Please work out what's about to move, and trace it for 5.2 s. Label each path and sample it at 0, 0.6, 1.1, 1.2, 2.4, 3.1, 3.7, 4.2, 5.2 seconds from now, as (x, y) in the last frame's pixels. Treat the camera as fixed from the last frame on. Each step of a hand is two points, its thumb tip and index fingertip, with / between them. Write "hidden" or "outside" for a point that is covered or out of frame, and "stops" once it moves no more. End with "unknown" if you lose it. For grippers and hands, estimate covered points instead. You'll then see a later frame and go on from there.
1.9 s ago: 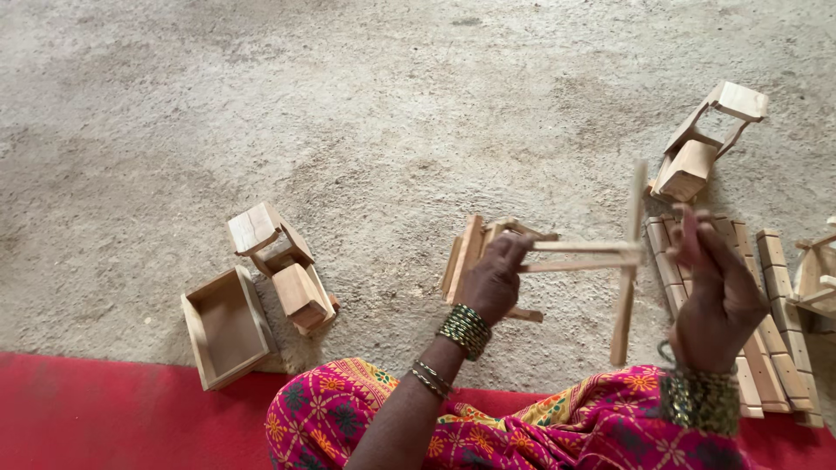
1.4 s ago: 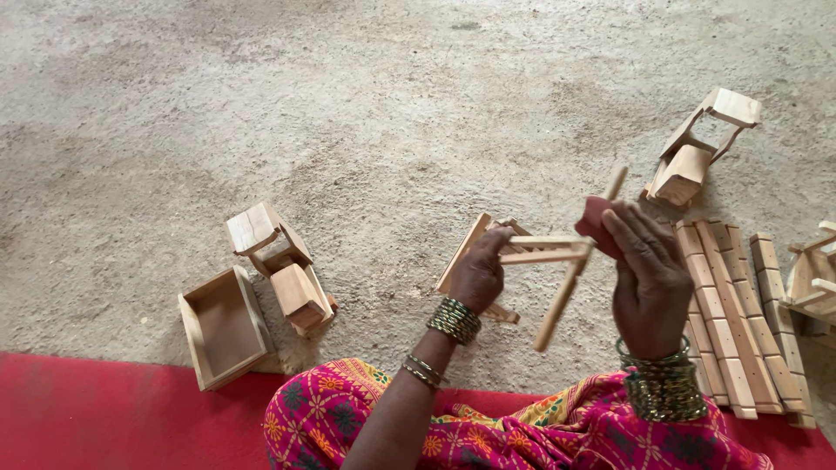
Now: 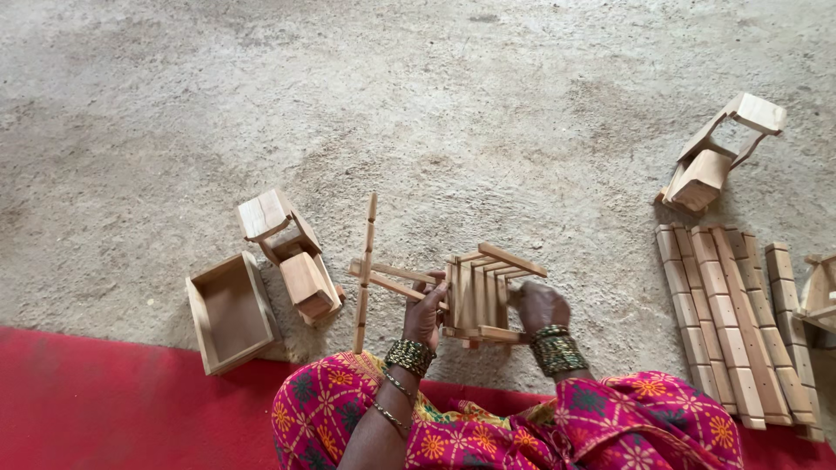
reddish sandpaper piece: (515, 292) (495, 294) (478, 296) (478, 295) (488, 320) (495, 309) (487, 303) (504, 307) (527, 264)
left hand: (444, 288)/(440, 277) (442, 289)/(438, 278) (441, 291)/(438, 279) (441, 290)/(437, 278) (443, 299)/(443, 285) (434, 300)/(432, 288) (433, 300)/(432, 287) (434, 297)/(433, 286) (452, 302)/(452, 293)
right hand: (522, 293)/(521, 297) (507, 290)/(504, 286) (473, 304)/(476, 289) (472, 306)/(477, 287) (498, 321)/(503, 306) (501, 312)/(515, 291) (506, 327)/(489, 304) (503, 322)/(502, 318) (539, 274)/(525, 258)

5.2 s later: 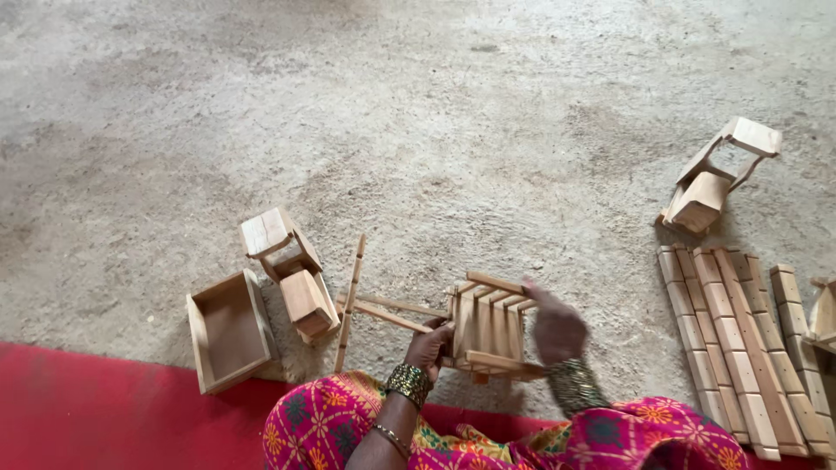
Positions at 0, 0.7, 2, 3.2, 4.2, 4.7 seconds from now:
wooden toy bullock cart: (477, 325) (476, 326) (450, 299) stops
reddish sandpaper piece: (529, 286) (527, 279) (449, 326) (465, 321) (495, 322) (511, 328)
left hand: (454, 324)/(454, 315) (455, 322)/(458, 311) (431, 304)/(440, 308) (435, 307)/(435, 311) (429, 307)/(446, 307) (432, 307)/(448, 307)
right hand: (542, 295)/(527, 280) (535, 298)/(524, 281) (471, 346)/(457, 330) (481, 341)/(472, 325) (504, 336)/(496, 311) (522, 328)/(516, 311)

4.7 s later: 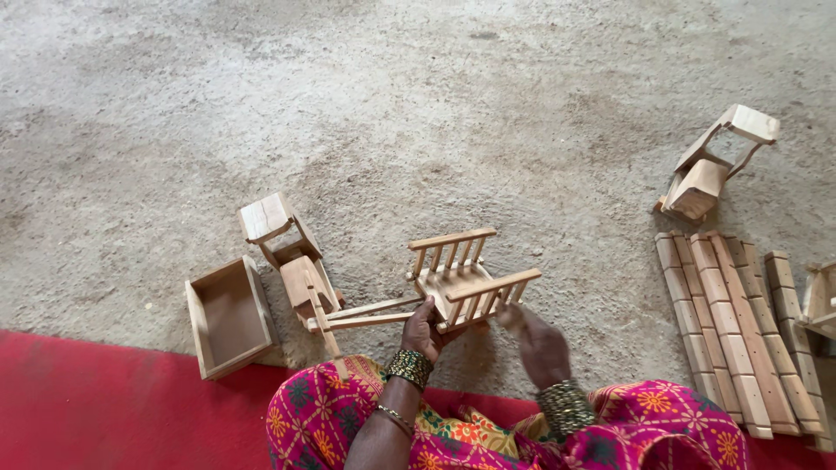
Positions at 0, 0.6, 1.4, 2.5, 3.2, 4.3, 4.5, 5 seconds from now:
wooden toy bullock cart: (453, 287) (459, 290) (462, 295) (472, 292) (471, 298) (474, 303) (470, 300) (465, 300)
reddish sandpaper piece: (509, 316) (461, 311) (519, 301) (550, 271) (480, 243) (539, 245) (482, 248) (507, 244)
left hand: (431, 295)/(446, 296) (444, 302)/(449, 305) (440, 297)/(446, 299) (453, 294)/(447, 289) (456, 298)/(450, 292) (455, 302)/(452, 296) (455, 300)/(453, 295) (447, 304)/(439, 297)
right hand: (520, 316)/(514, 298) (490, 334)/(471, 312) (528, 307)/(520, 297) (570, 273)/(561, 262) (504, 266)/(488, 245) (548, 264)/(536, 244) (505, 271)/(488, 249) (523, 259)/(503, 242)

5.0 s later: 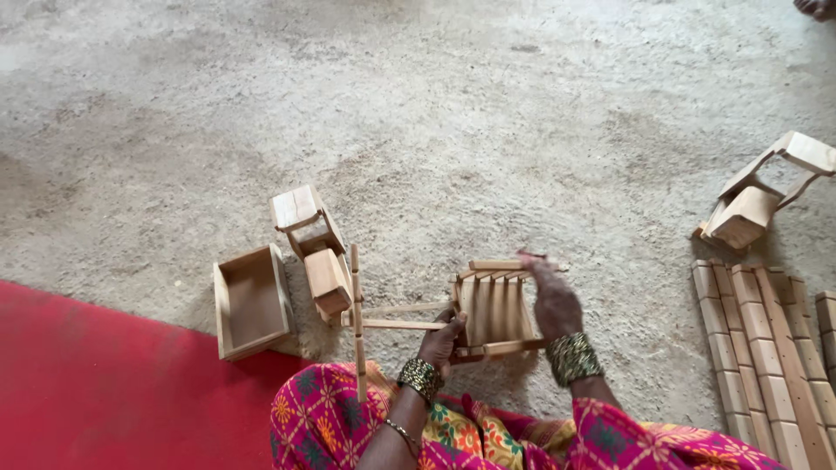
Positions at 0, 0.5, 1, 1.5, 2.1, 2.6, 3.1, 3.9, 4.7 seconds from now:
wooden toy bullock cart: (483, 312) (476, 326) (500, 337) (502, 341) (499, 331) (493, 338) (486, 319) (486, 318) (485, 311)
reddish sandpaper piece: (532, 258) (476, 273) (538, 277) (579, 292) (537, 282) (484, 277) (573, 274) (533, 269) (528, 330)
left hand: (465, 314)/(457, 306) (459, 330)/(465, 331) (479, 335)/(485, 334) (476, 333)/(480, 332) (472, 332)/(477, 335) (480, 344)/(471, 329) (465, 335)/(459, 323) (472, 335)/(466, 321) (468, 330)/(472, 324)
right hand: (547, 275)/(527, 256) (498, 289)/(477, 272) (550, 300)/(537, 288) (594, 312)/(581, 291) (559, 304)/(541, 287) (511, 306)/(492, 283) (587, 293)/(580, 272) (545, 289)/(528, 268) (541, 344)/(533, 325)

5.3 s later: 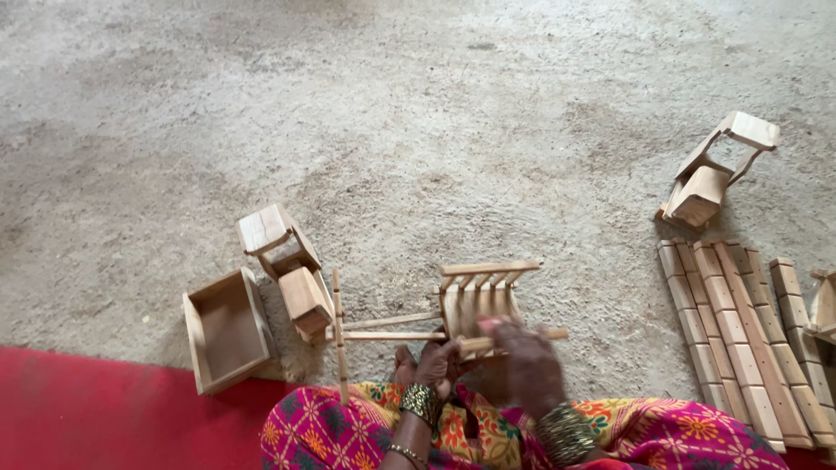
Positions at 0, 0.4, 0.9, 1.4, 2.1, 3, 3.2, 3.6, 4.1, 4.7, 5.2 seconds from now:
reddish sandpaper piece: (492, 324) (536, 259) (494, 266) (447, 272) (513, 329) (461, 337) (530, 328) (475, 337) (544, 297) (525, 320) (510, 338)
right hand: (506, 339)/(491, 316) (550, 264)/(539, 248) (511, 287)/(489, 262) (465, 291)/(448, 273) (531, 339)/(520, 323) (481, 368)/(469, 341) (545, 345)/(533, 318) (489, 360)/(481, 334) (536, 298)/(536, 297) (463, 305)/(462, 307) (510, 346)/(509, 347)

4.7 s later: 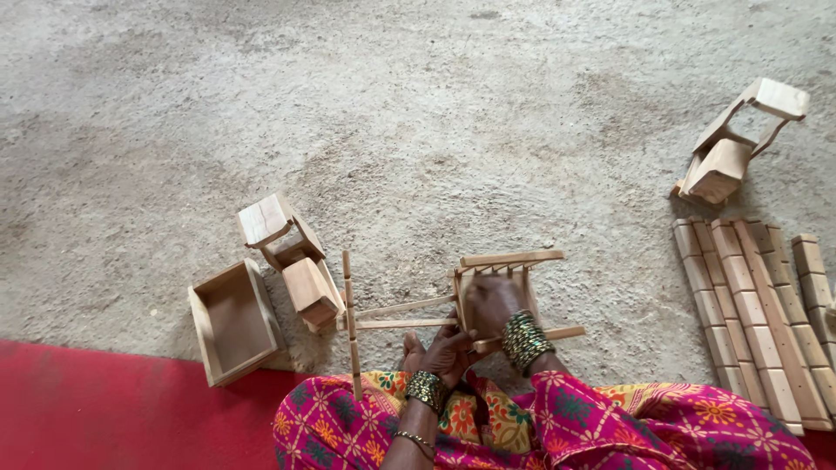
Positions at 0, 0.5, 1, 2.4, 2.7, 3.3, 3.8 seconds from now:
reddish sandpaper piece: (534, 301) (519, 319) (519, 322) (568, 275) (560, 265) (550, 285) (554, 294)
right hand: (470, 288)/(469, 290) (518, 327)/(518, 328) (522, 321)/(520, 323) (571, 268)/(567, 256) (571, 272)/(564, 254) (558, 282)/(547, 270) (560, 285)/(551, 277)

